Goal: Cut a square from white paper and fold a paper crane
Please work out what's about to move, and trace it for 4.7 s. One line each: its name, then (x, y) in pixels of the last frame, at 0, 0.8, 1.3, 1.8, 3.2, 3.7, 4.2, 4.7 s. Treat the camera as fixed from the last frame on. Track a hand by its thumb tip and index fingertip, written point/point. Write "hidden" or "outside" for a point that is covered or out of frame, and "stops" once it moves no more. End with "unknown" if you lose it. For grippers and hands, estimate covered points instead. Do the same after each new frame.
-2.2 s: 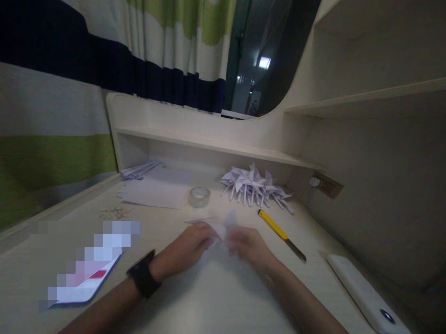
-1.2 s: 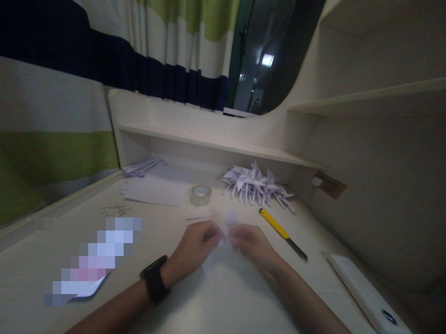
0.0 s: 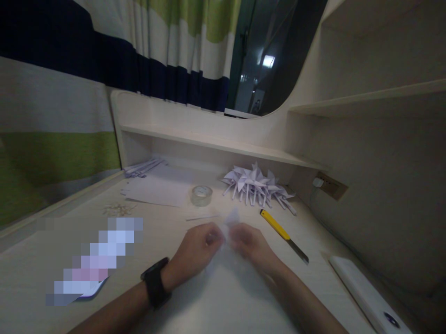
left hand: (218, 240)/(222, 241) (220, 240)/(220, 244) (219, 239)/(223, 243) (220, 237)/(224, 242) (222, 241)/(226, 245) (223, 241)/(223, 249) (221, 241)/(225, 247) (213, 254)/(216, 250)
right hand: (228, 243)/(231, 236) (228, 244)/(230, 237) (228, 245)/(229, 241) (231, 244)/(232, 242) (231, 241)/(235, 238) (228, 244)/(235, 239) (232, 240)/(238, 236) (233, 233)/(238, 230)

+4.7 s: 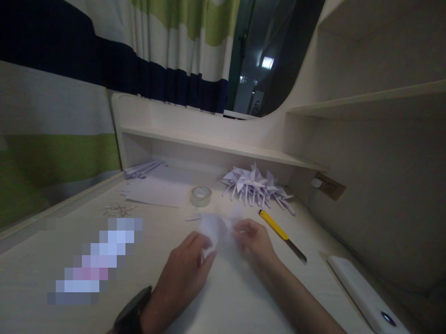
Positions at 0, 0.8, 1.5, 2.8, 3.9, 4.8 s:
left hand: (211, 253)/(215, 249) (208, 202)/(212, 207) (220, 226)/(216, 240) (219, 232)/(218, 246) (219, 234)/(219, 248) (226, 237)/(229, 249)

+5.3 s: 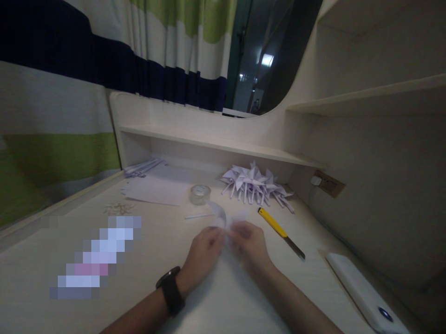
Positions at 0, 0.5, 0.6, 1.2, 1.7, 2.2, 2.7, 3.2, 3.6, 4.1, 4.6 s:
left hand: (224, 231)/(226, 245) (225, 230)/(225, 246) (224, 229)/(223, 246) (223, 225)/(219, 239) (222, 226)/(218, 237) (223, 227)/(218, 239) (224, 229)/(220, 237) (217, 229)/(218, 233) (224, 223)/(224, 228) stops
right hand: (227, 232)/(231, 230) (227, 232)/(230, 230) (227, 232)/(230, 230) (226, 233)/(227, 233) (226, 235)/(227, 234) (226, 235)/(226, 236) (227, 233)/(228, 231) (232, 226)/(235, 221) (230, 229)/(232, 228) (226, 234)/(228, 232) (226, 234)/(232, 232)

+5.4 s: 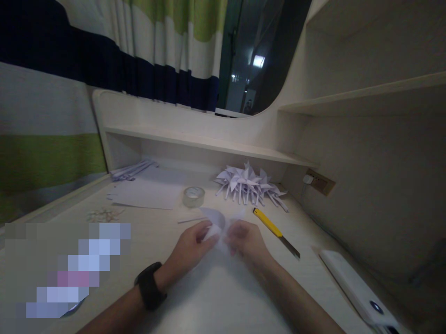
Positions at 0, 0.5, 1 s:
left hand: (218, 236)/(220, 233) (216, 235)/(218, 230) (219, 237)/(220, 222)
right hand: (223, 239)/(230, 237) (224, 239)/(233, 223) (227, 238)/(235, 218)

